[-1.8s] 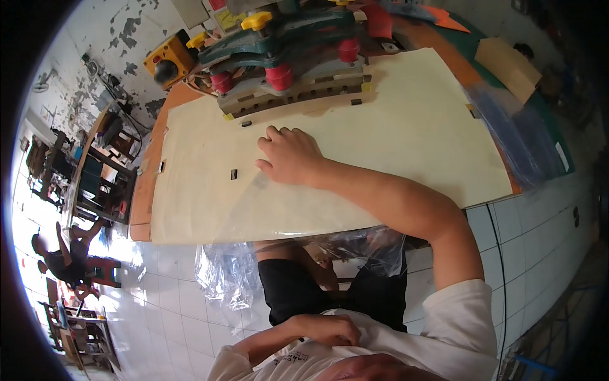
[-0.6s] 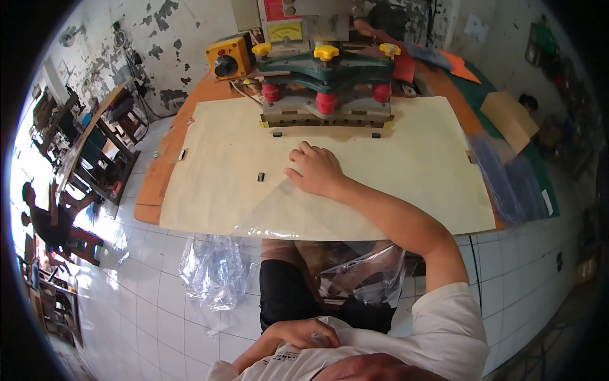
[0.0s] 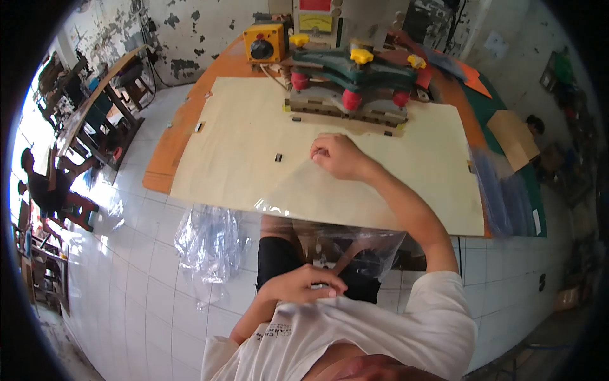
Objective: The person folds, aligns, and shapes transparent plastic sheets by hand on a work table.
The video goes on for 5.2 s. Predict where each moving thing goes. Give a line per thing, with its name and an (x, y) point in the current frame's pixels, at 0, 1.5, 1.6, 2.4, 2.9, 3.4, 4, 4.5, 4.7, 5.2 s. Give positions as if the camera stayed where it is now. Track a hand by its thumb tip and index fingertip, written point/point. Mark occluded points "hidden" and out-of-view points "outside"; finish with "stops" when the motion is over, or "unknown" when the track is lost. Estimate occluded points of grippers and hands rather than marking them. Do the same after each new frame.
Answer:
transparent plastic sheet: (328, 217) (336, 218) (337, 219) (407, 218) (403, 247) (414, 247) (387, 231) (381, 219) (385, 218) (387, 218)
left hand: (335, 294)/(342, 289) (336, 153)/(329, 148) (352, 162)/(345, 156) (330, 229)/(337, 208) (333, 246)/(335, 233) (316, 245)/(314, 230) (243, 216)/(240, 208) (241, 187)/(244, 149) (246, 182)/(249, 141) (244, 168)/(242, 138)
right hand: (319, 155)/(317, 154) (423, 174)/(415, 154) (394, 175)/(389, 153) (468, 155)/(461, 157) (482, 224)/(481, 222) (515, 164)/(508, 170) (529, 156)/(523, 157) (536, 156)/(532, 157) (538, 159)/(534, 160) (527, 166)/(523, 166)

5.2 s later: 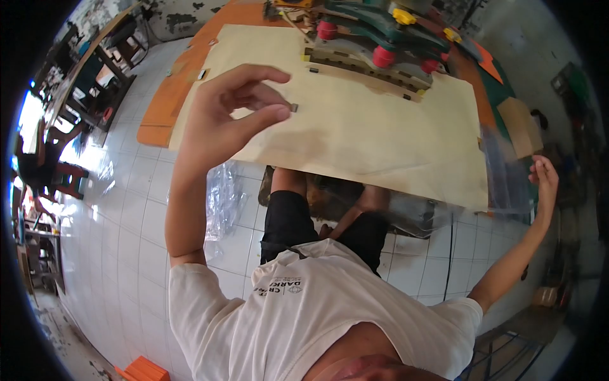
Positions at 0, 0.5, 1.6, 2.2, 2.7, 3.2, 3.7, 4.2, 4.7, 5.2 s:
transparent plastic sheet: (409, 181) (358, 186) (323, 180) (337, 159) (344, 151) (344, 152) (346, 154) stops
left hand: (283, 112)/(283, 77) (181, 82)/(184, 68) (361, 140)/(361, 143) (356, 129)/(360, 130) (362, 121)/(363, 125) (360, 122)/(362, 126) (362, 123)/(362, 127) (363, 128)/(362, 131) stops
right hand: (539, 158)/(534, 157) (504, 182)/(501, 185) (375, 143)/(375, 137) (366, 127)/(368, 119) (380, 130)/(377, 122) (375, 129)/(370, 122) (371, 128)/(373, 124) (370, 130)/(372, 134) (372, 128)/(373, 132) (376, 129)/(376, 132)

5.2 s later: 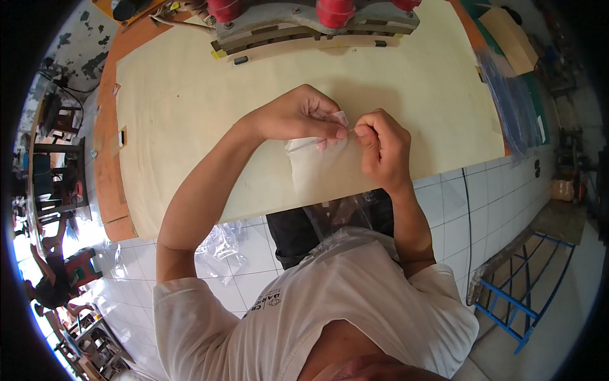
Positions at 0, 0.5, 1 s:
right hand: (360, 125)/(362, 128) (385, 117)/(381, 124) (519, 217)/(509, 216)

